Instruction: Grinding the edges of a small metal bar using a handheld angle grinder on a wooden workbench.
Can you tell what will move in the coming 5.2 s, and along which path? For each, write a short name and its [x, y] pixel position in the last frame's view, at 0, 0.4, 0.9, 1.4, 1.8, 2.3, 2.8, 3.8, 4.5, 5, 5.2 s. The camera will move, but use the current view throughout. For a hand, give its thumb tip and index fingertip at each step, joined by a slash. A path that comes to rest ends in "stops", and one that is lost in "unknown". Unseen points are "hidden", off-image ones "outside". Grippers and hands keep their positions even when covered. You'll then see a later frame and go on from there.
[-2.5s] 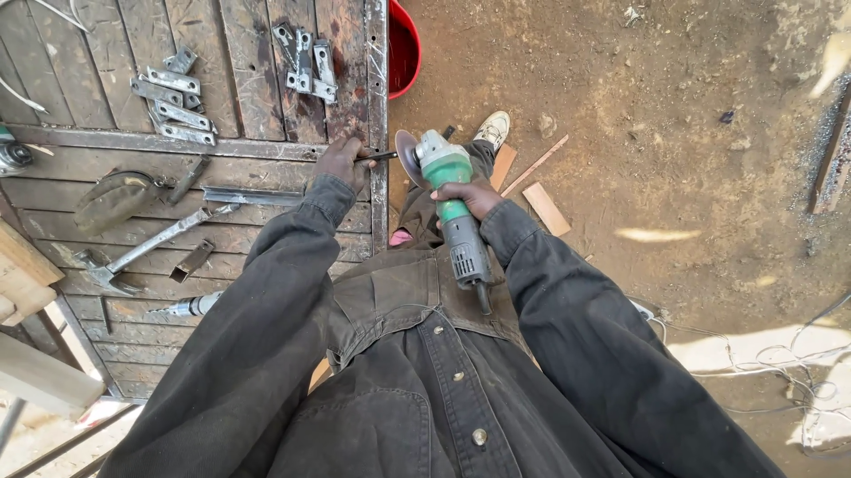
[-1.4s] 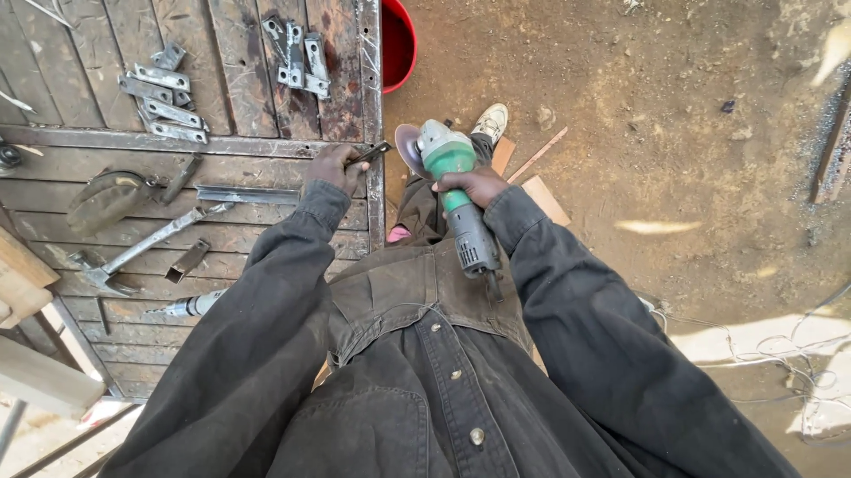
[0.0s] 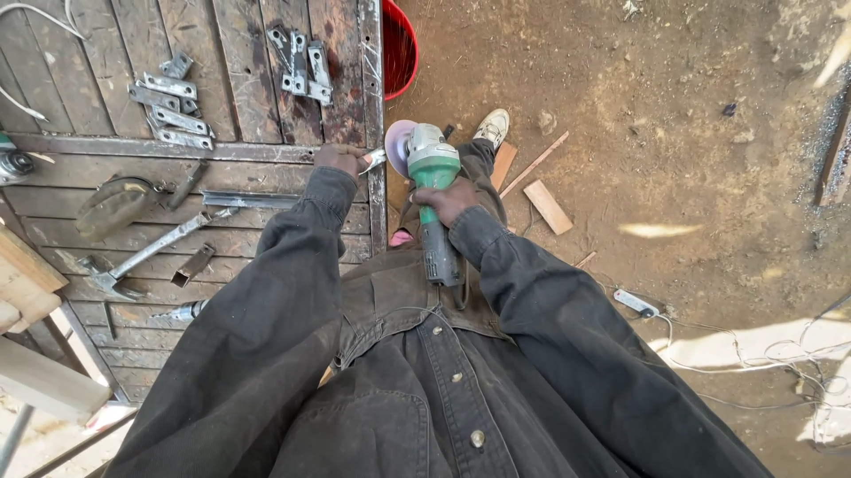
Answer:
green and grey angle grinder: [432, 202] [445, 200] [459, 212] [469, 222] [474, 221] [475, 213] [457, 207] [446, 216] [448, 211] [448, 208] [439, 209]
small flat metal bar with holes: [370, 162] [375, 155] [354, 154] hidden hidden hidden hidden hidden hidden hidden hidden
small flat metal bar with holes: [299, 62] [299, 62] [299, 62] [299, 62] [299, 62] [352, 116] [381, 153] [374, 160] stops
small flat metal bar with holes: [319, 65] [319, 65] [319, 65] [319, 65] [319, 65] [346, 112] stops
left hand: [371, 161]/[370, 157] [365, 158]/[364, 153] [353, 156]/[349, 149] [245, 123]/[234, 125] [309, 75]/[290, 73] [352, 129]/[343, 124] [379, 160]/[370, 157] [372, 165]/[360, 161] [372, 164]/[363, 155] stops
right hand: [406, 193]/[427, 188] [421, 184]/[441, 177] [441, 198]/[463, 191] [449, 212]/[468, 211] [457, 208]/[471, 208] [448, 205]/[467, 207] [435, 199]/[452, 192] [422, 206]/[438, 209] [428, 199]/[442, 198] [423, 193]/[443, 180] [409, 209]/[437, 197]

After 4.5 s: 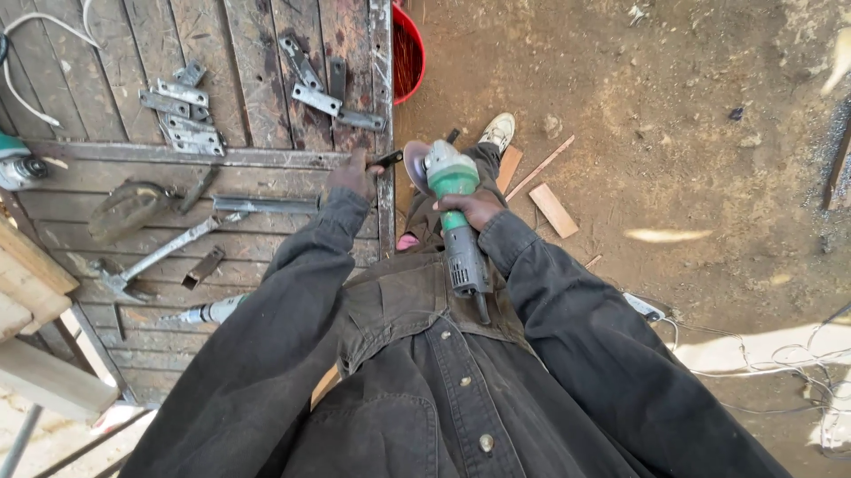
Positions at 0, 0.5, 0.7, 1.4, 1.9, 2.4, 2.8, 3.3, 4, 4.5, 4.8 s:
green and grey angle grinder: [455, 216] [456, 213] [446, 214] [453, 217] [460, 217] [457, 218] [468, 227] [440, 210] [444, 223] [444, 215] [461, 214]
right hand: [436, 204]/[449, 203] [431, 198]/[451, 185] [417, 214]/[444, 202] [432, 202]/[449, 200] [436, 208]/[448, 201] [433, 210]/[442, 206] [445, 215]/[460, 215] [413, 206]/[436, 198] [428, 235]/[457, 221] [424, 209]/[444, 202] [443, 204]/[462, 189]

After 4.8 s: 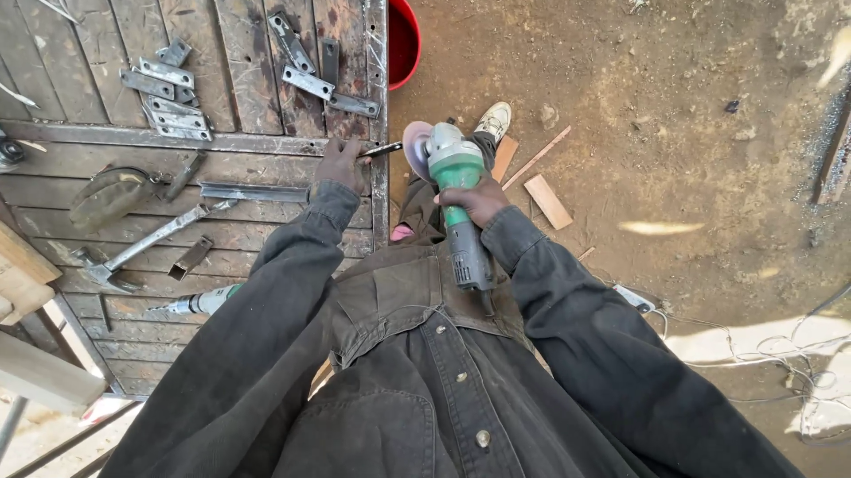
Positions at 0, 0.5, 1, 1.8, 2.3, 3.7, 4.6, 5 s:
green and grey angle grinder: [456, 204] [460, 200] [468, 191] [470, 205] [470, 199] [440, 220] [454, 204] [448, 204]
left hand: [367, 156]/[360, 150] [363, 155]/[354, 150] [362, 157]/[349, 152] [350, 167]/[355, 159] [348, 170]/[353, 163] [365, 152]/[366, 156] [352, 164]/[359, 151] [351, 161]/[357, 153]
right hand: [438, 194]/[458, 179] [438, 193]/[456, 184] [447, 186]/[461, 179] [449, 201]/[459, 195] [445, 198]/[463, 181] [415, 215]/[435, 207] [424, 196]/[450, 176] [422, 189]/[445, 173]

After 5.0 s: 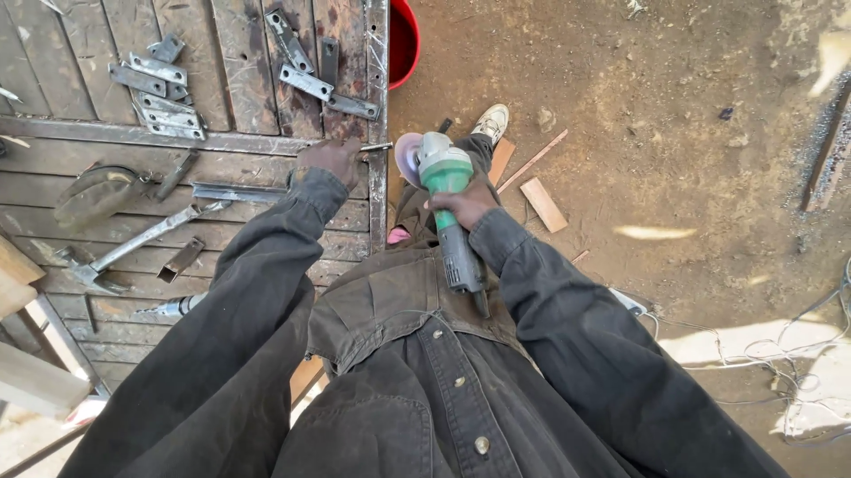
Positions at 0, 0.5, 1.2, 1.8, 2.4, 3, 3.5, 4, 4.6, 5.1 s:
left hand: [348, 164]/[355, 156] [364, 157]/[365, 150] [361, 152]/[357, 146] [373, 153]/[364, 149] [367, 151]/[361, 150] [366, 152]/[362, 148] [370, 151]/[364, 149] [372, 158]/[363, 152] [369, 148]/[354, 154] [370, 158]/[351, 158]
right hand: [420, 195]/[443, 178] [429, 189]/[447, 178] [438, 192]/[451, 187] [410, 216]/[438, 210] [410, 214]/[435, 212] [413, 216]/[440, 210] [430, 204]/[447, 196] [428, 215]/[436, 215] [442, 201]/[458, 192] [437, 204]/[451, 190]

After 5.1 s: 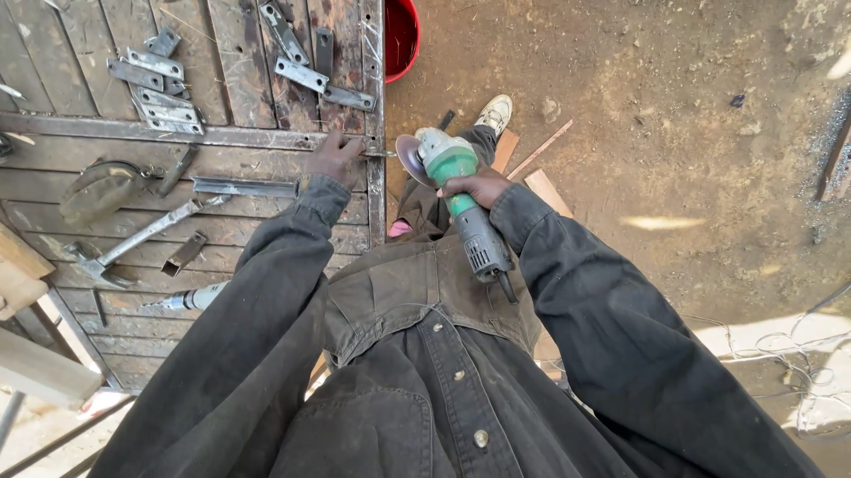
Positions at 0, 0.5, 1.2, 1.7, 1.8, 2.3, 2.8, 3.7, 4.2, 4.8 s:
green and grey angle grinder: [460, 203] [451, 196] [435, 196] [438, 197] [436, 195] [464, 197] [455, 230] [465, 227] [468, 216] [450, 223]
small flat metal bar with holes: [302, 74] [302, 74] [302, 74] [302, 74] [302, 74] [302, 74] [302, 74] [299, 71] [377, 158] [381, 156]
left hand: [370, 152]/[351, 153] [374, 153]/[363, 150] [369, 154]/[360, 150] [371, 153]/[363, 149] [372, 156]/[363, 151] [377, 161]/[365, 156] [363, 155]/[352, 152] [324, 71]/[257, 89] [373, 167]/[369, 157] [375, 165]/[368, 160]
right hand: [436, 196]/[450, 183] [430, 189]/[445, 179] [403, 196]/[436, 186] [415, 205]/[450, 187] [414, 201]/[450, 181] [449, 187]/[460, 182] [430, 217]/[440, 215] [443, 218]/[452, 214] [451, 205]/[467, 197] [423, 213]/[444, 211]

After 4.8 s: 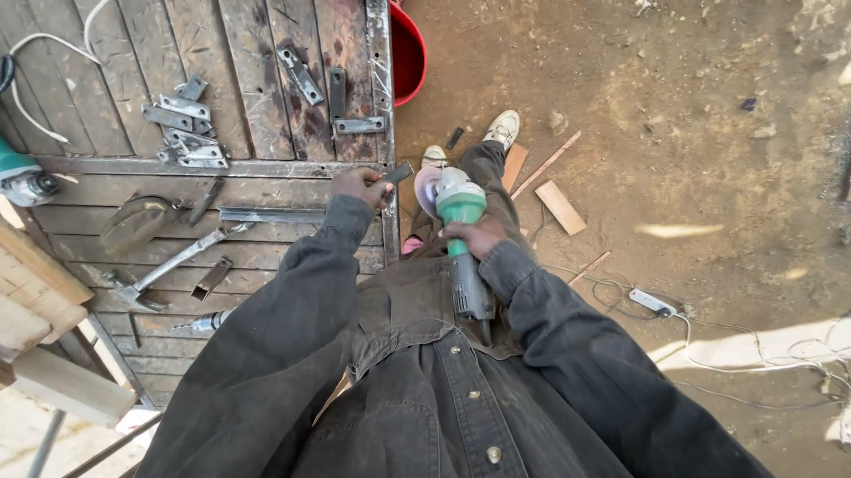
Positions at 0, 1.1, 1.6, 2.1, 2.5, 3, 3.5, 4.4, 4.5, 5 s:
green and grey angle grinder: [460, 239] [458, 233] [463, 232] [463, 229] [462, 228] [463, 231] [482, 234] [454, 231] [452, 225] [449, 224]
small flat metal bar with holes: [392, 177] [387, 178] [387, 181] [386, 177] [384, 177] [386, 181] [390, 160] [390, 165] stops
left hand: [387, 185]/[380, 180] [384, 184]/[380, 180] [387, 192]/[376, 184] [369, 198]/[375, 179] [381, 184]/[373, 180] [373, 181]/[375, 180] [385, 169]/[387, 156] [383, 170]/[379, 166] stops
right hand: [434, 231]/[455, 227] [437, 225]/[452, 222] [444, 220]/[459, 213] [445, 216]/[459, 209] [442, 221]/[453, 213] [440, 224]/[457, 209] [460, 230]/[478, 219] [425, 234]/[457, 218] [422, 231]/[455, 214] [425, 229]/[455, 211]

